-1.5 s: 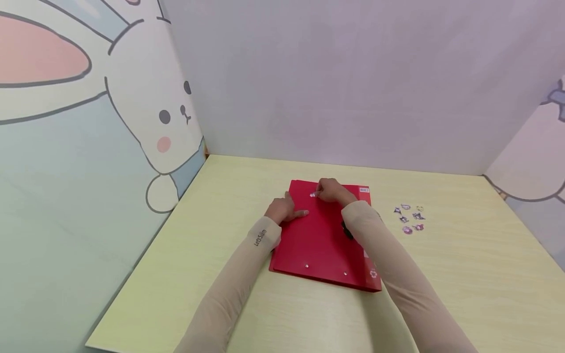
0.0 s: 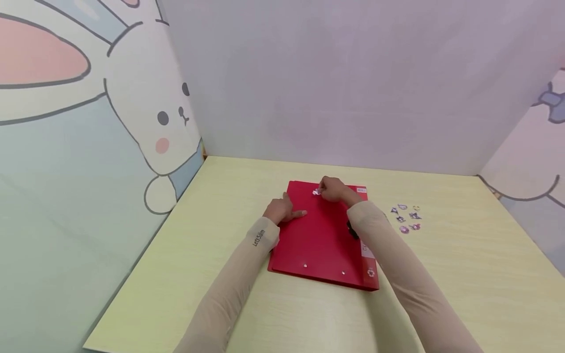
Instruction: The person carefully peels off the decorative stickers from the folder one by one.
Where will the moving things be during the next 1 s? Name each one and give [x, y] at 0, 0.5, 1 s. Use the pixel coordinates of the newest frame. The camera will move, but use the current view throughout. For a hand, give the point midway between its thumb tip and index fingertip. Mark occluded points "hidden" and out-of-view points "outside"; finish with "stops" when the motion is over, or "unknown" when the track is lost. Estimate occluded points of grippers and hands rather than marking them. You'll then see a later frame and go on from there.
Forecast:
small white and purple sticker: [317, 192] [326, 192] [334, 190]
right hand: [321, 192] [330, 191] [338, 190]

